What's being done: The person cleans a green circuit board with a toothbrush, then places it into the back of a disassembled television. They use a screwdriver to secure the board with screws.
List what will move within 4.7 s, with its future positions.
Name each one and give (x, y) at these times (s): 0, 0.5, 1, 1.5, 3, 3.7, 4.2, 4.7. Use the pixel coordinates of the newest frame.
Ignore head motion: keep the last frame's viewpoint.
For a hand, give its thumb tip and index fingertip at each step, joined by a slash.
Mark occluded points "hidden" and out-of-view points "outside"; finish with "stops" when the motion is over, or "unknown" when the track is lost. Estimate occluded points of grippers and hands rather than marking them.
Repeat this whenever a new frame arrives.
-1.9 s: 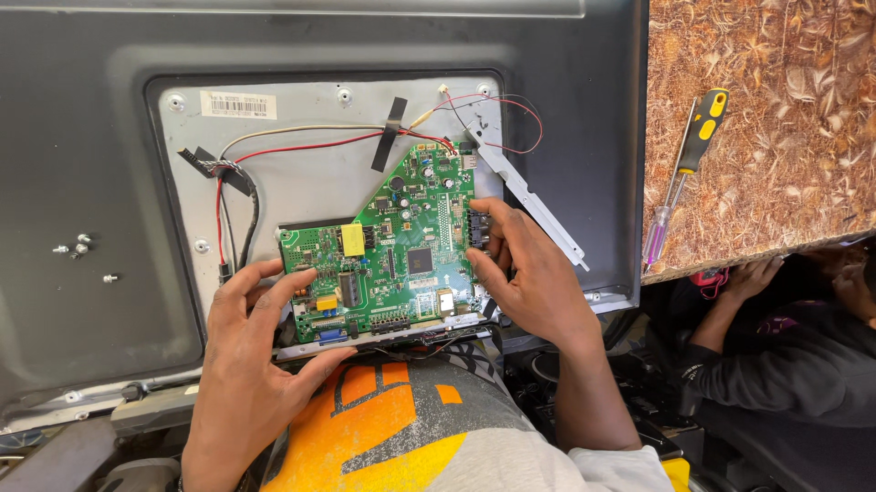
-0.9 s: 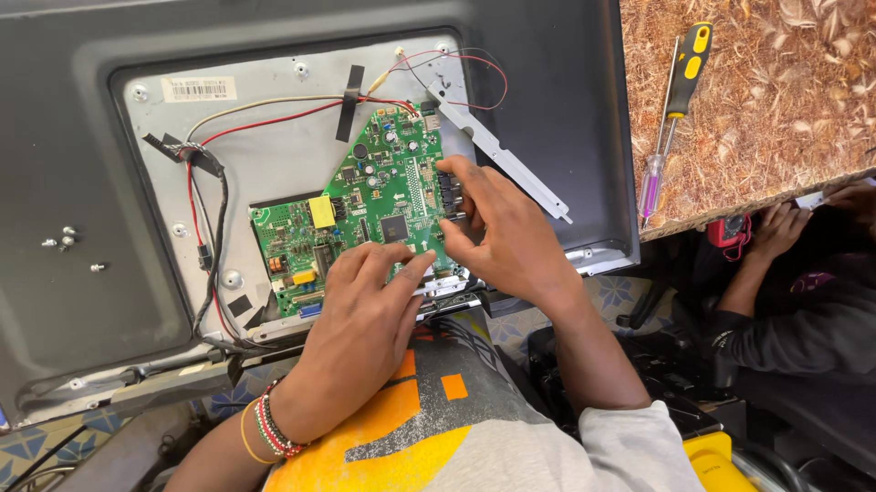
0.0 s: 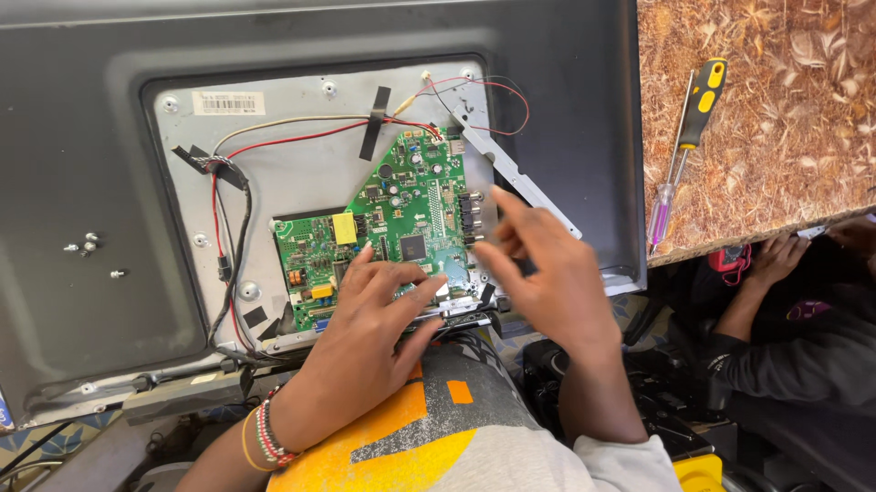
long silver metal bracket: (516, 178) (516, 178) (517, 178) (491, 208) (478, 210) (478, 202) (481, 202) (472, 217)
left hand: (438, 322)/(444, 283) (395, 319)/(344, 216) (399, 324)/(345, 219) (399, 326)/(344, 218) (412, 303)/(380, 216) (502, 232)/(424, 156) (495, 241)/(426, 160) (80, 363)/(90, 331)
right hand: (479, 250)/(489, 192) (539, 218)/(537, 191) (536, 220)/(541, 196) (495, 281)/(507, 255) (486, 280)/(486, 253) (508, 281)/(498, 255) (514, 281)/(499, 253) (658, 173)/(673, 160)

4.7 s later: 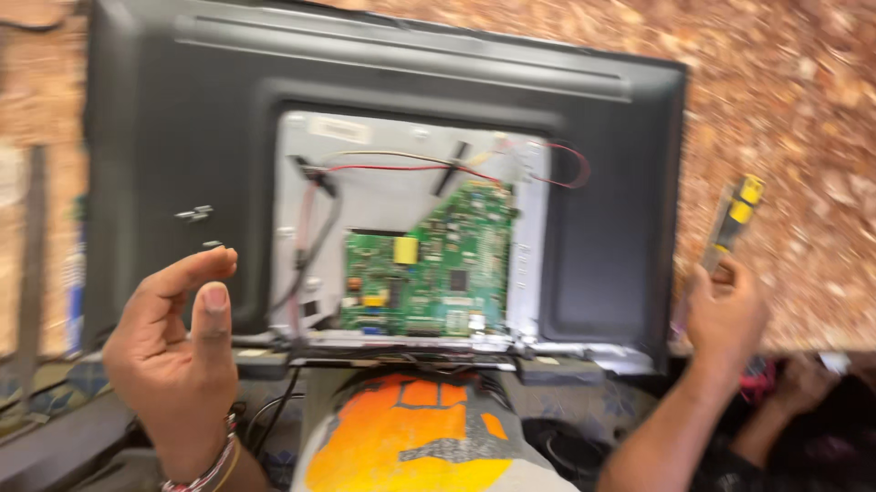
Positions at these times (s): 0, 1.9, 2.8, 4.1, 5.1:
purple-handled screwdriver: (706, 260) (758, 335) (560, 420) (602, 393) (623, 375)
small silver screw: (183, 215) (274, 287) (434, 301) (456, 339) (524, 320)
left hand: (210, 282)/(217, 262) (218, 296)/(234, 289) (410, 306)/(433, 311) (455, 364)/(468, 335) (506, 357)/(524, 308)
right hand: (699, 269)/(714, 262) (722, 326)/(753, 316) (570, 438)/(525, 389) (569, 386)/(536, 363) (580, 354)/(563, 341)

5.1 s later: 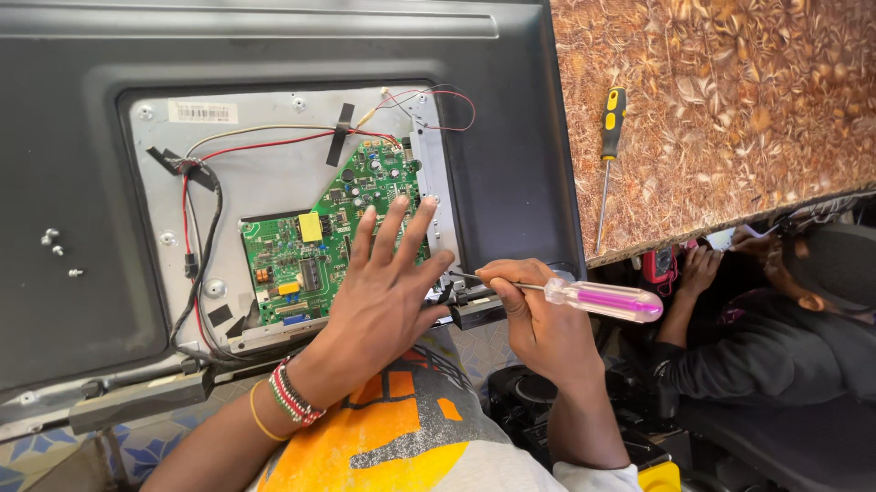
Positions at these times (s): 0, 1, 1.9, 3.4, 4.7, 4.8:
purple-handled screwdriver: (541, 288) (505, 303) (492, 299) (508, 296) (505, 283) (510, 288)
left hand: (442, 311)/(444, 259) (450, 302)/(459, 246) (500, 304)/(495, 298) (471, 301)/(519, 296) (464, 291)/(520, 268) (469, 294)/(521, 266)
right hand: (500, 282)/(484, 277) (465, 261)/(497, 299) (470, 298)/(478, 282) (595, 356)/(552, 321) (584, 325)/(555, 305) (582, 324)/(561, 308)

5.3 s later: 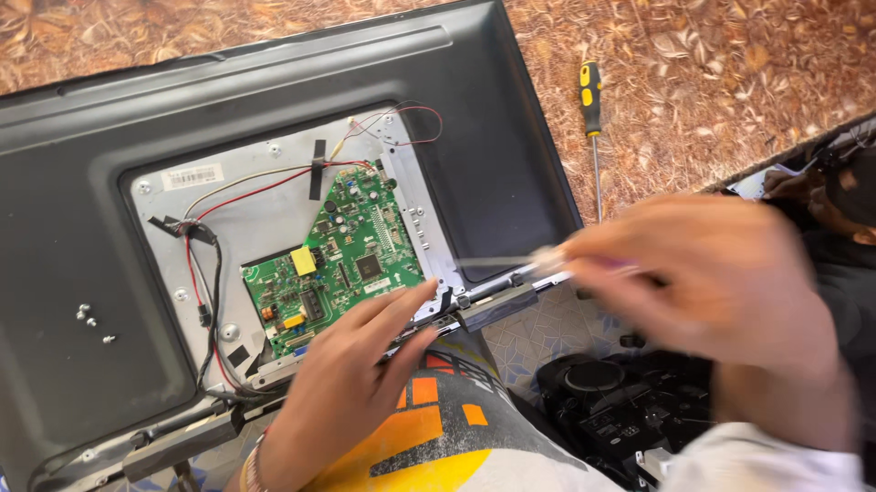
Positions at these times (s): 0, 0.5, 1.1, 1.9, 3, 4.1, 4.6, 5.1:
purple-handled screwdriver: (545, 261) (479, 158) (472, 158) stops
yellow and black screwdriver: (594, 135) (594, 135) (594, 135) (599, 132) (426, 391) (435, 293) (516, 298) (468, 310)
small silver screw: (108, 338) (108, 338) (108, 338) (107, 343) (309, 382) (348, 362) (410, 292) (420, 291)
left hand: (429, 337)/(434, 281) (172, 370)/(187, 346) (184, 351)/(198, 328) (99, 355)/(86, 344) (284, 403)/(326, 359) (330, 386)/(311, 344) (411, 328)/(396, 280) (417, 313)/(408, 286)
right hand: (573, 274)/(565, 260) (489, 209)/(503, 176) (513, 193)/(518, 180) (610, 179)/(609, 179) (384, 386)/(363, 371) (416, 311)/(396, 322) (460, 295)/(447, 294) (437, 306)/(428, 300)

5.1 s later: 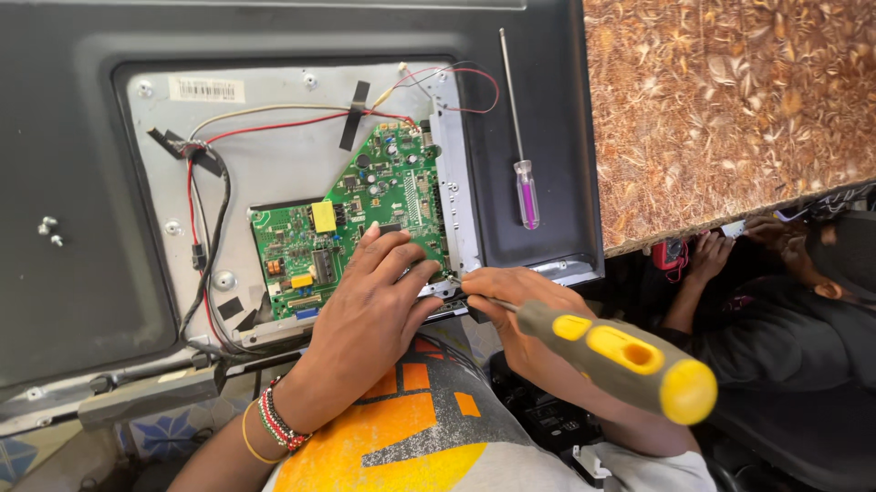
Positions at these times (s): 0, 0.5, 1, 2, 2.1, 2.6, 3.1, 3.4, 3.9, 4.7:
yellow and black screwdriver: (527, 316) (518, 312) (568, 326) (576, 329) (565, 321) (540, 317) (517, 316) (511, 306) (514, 300) (568, 348)
left hand: (441, 299)/(437, 268) (443, 301)/(440, 265) (452, 301)/(451, 270) (440, 291)/(442, 259) (449, 302)/(440, 259) (444, 299)/(439, 262) (443, 299)/(439, 261) (443, 302)/(440, 262) (496, 293)/(511, 279) (501, 317)/(516, 309)
right hand: (478, 299)/(466, 290) (480, 300)/(466, 287) (494, 314)/(478, 294) (496, 311)/(480, 291) (501, 303)/(485, 289) (484, 296)/(468, 293) (472, 297)/(466, 291) (466, 288)/(474, 286) (459, 296)/(480, 288) (614, 422)/(630, 403)

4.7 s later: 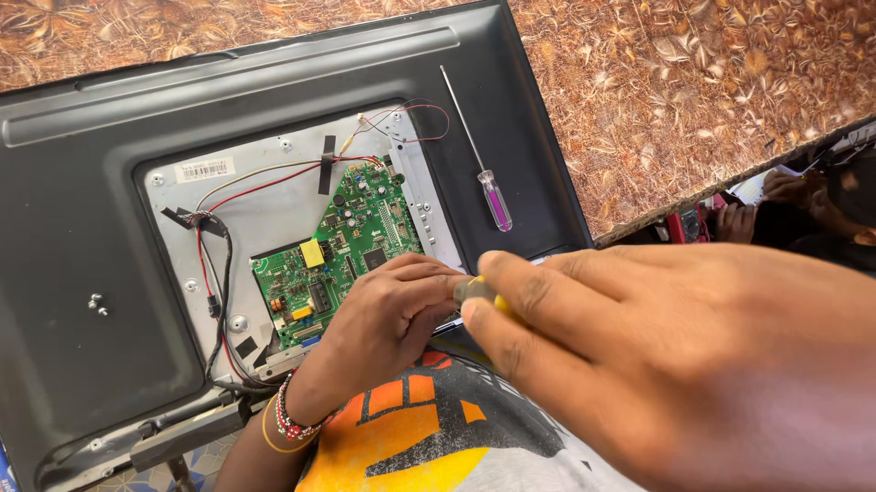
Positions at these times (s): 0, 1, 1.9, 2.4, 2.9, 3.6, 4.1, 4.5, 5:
yellow and black screwdriver: (468, 292) (480, 307) (475, 305) (476, 308) (466, 317) (513, 255) (502, 244) (438, 279) (440, 279)
small silver screw: (101, 310) (101, 310) (101, 310) (101, 310) (101, 310) (101, 310) (86, 320) (259, 351) (296, 341)
left hand: (457, 298)/(476, 292) (471, 302)/(506, 292) (465, 301)/(504, 283) (463, 304)/(499, 279) (405, 342)/(409, 293) (105, 357)/(78, 339) (88, 327)/(85, 331) (265, 363)/(253, 352) (290, 362)/(281, 340)
right hand: (531, 354)/(522, 326) (456, 416)/(610, 359) (540, 359)/(495, 324) (527, 372)/(498, 325) (450, 363)/(449, 311) (422, 267)/(414, 272) (420, 268)/(412, 280) (374, 314)/(355, 318) (372, 312)/(354, 308)

